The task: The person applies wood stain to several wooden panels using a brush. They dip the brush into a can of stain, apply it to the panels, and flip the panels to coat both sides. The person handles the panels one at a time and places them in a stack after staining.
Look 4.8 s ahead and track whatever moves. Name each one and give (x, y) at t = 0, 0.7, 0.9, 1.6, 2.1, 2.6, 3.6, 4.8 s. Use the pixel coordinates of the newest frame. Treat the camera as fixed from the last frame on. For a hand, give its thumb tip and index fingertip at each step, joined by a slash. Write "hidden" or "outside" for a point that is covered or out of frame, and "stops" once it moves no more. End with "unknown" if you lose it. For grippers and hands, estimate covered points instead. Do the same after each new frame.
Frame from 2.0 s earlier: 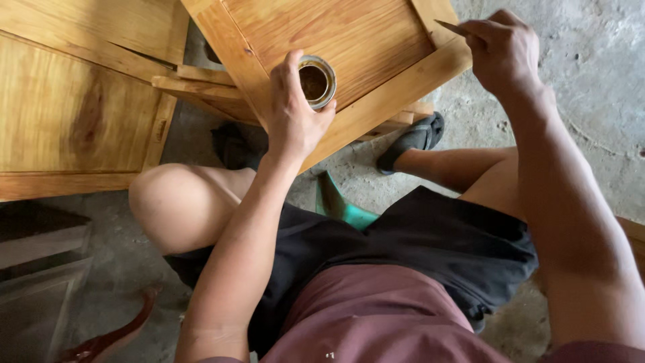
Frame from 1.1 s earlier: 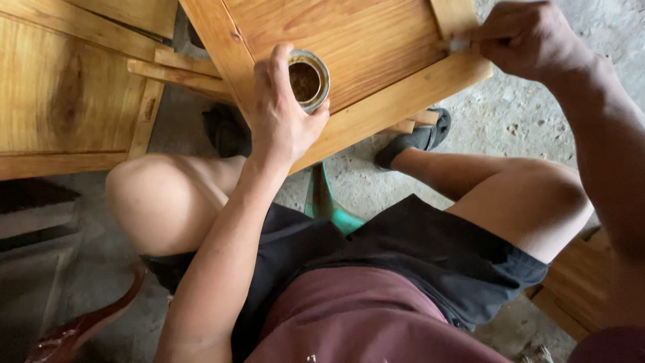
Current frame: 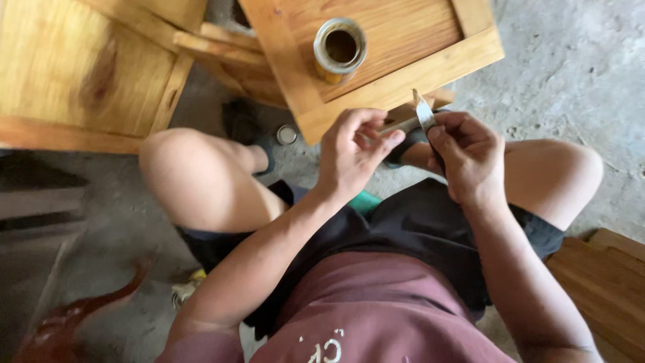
small open yellow can of stain: (339, 50) (339, 50) (339, 50) (339, 50) (339, 50) (373, 74) (332, 27) (329, 35)
metal knife: (426, 119) (403, 97) (391, 98) (388, 100) (429, 101) (417, 95) (430, 93) (413, 97)
framed wooden door panel: (368, 25) (368, 25) (368, 25) (380, 45) stops
left hand: (398, 138)/(382, 119) (126, 106)/(93, 104) (235, 102)/(221, 94) (316, 116)/(307, 132) (360, 105)/(315, 61) (378, 96)/(353, 44) (378, 120)/(340, 74) (345, 61)/(299, 30)
right hand: (434, 131)/(432, 125) (410, 105)/(405, 91) (394, 108)/(385, 96) (395, 113)/(383, 95) (443, 116)/(437, 104) (450, 114)/(430, 95) (453, 117)/(442, 97) (433, 105)/(423, 100)

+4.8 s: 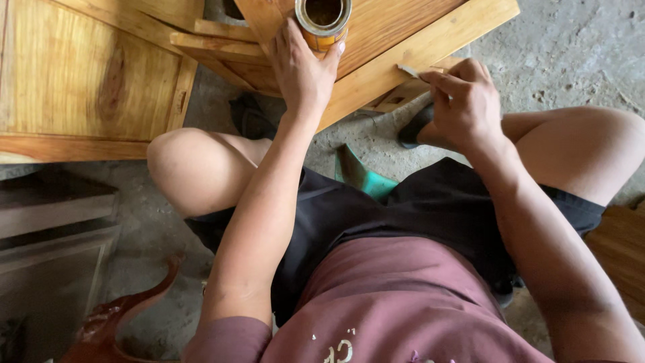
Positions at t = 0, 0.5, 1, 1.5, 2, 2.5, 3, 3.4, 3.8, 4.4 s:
metal knife: (415, 74) (407, 70) (427, 61) (453, 45) (469, 31) (494, 29) (477, 49) (478, 61) (484, 7) (460, 57)
left hand: (342, 44)/(291, 17) (343, 43)/(290, 19) (341, 42)/(291, 17) (340, 44)/(291, 17) (339, 44)/(287, 19) (338, 45)/(288, 20) (341, 47)/(295, 15) (343, 46)/(289, 20) (339, 49)/(289, 24) (349, 38)/outside
right hand: (438, 79)/(427, 75) (439, 81)/(423, 77) (451, 76)/(437, 66) (478, 70)/(465, 57) (484, 60)/(466, 43) (509, 46)/(494, 29) (508, 69)/(496, 56) (495, 76)/(491, 56) (507, 41)/(494, 21) (489, 65)/(474, 56)

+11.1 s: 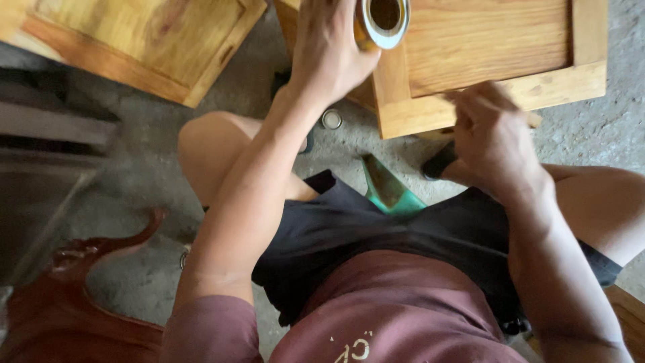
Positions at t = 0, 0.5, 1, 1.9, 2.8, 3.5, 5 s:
small open yellow can of stain: (381, 20) (407, 72) outside outside outside outside (424, 48)
metal knife: (443, 98) (423, 74) (428, 31) (413, 27) (387, 18) outside (501, 47)
left hand: (376, 50)/outside (389, 94)/(401, 33) outside outside (352, 2)/outside (353, 13)/outside (412, 76)/(415, 12)
right hand: (463, 107)/(447, 98) (432, 76)/(424, 75) (450, 40)/(442, 36) (421, 33)/(406, 27) (411, 13)/(399, 8) outside (529, 43)/(513, 44)

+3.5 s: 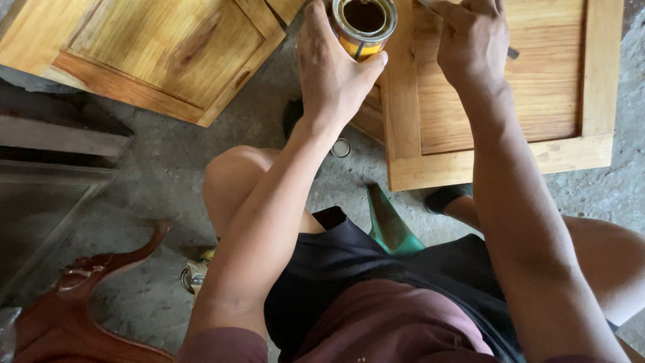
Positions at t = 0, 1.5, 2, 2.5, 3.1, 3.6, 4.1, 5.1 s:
small open yellow can of stain: (363, 25) (453, 93) (496, 108) (480, 92) (477, 93) (476, 92) (459, 80) (453, 85)
metal knife: (439, 12) (528, 103) (524, 119) (559, 76) (552, 62) (558, 55) (520, 21) hidden
left hand: (379, 52)/outside (432, 116)/(444, 59) (467, 123)/(494, 72) (465, 124)/(466, 61) (463, 123)/(460, 60) (463, 123)/(458, 60) (453, 115)/(436, 54) (447, 114)/(429, 55)
right hand: (458, 21)/(438, 13) (558, 104)/(540, 102) (541, 121)/(535, 121) (560, 103)/(563, 88) (550, 93)/(555, 76) (555, 85)/(553, 66) (525, 52)/(527, 30) unknown

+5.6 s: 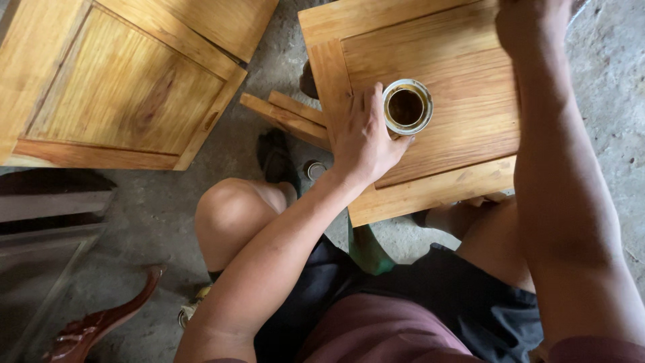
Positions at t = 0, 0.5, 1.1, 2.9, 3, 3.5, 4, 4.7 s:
small open yellow can of stain: (406, 107) (423, 115) (395, 123) (406, 103) (428, 101) outside (635, 176) (581, 136)
metal knife: hidden (482, 25) (486, 147) (405, 90) (428, 84) (567, 123) outside outside
framed wooden door panel: (435, 93) (435, 93) (435, 93) (435, 93) (435, 93) (477, 103) (439, 62) (377, 73)
left hand: (410, 135)/(380, 83) (424, 142)/(399, 85) (261, 126)/(250, 138) (311, 144)/(338, 121) (313, 143)/(339, 122) (379, 123)/(404, 109) outside (283, 75)/(268, 52)

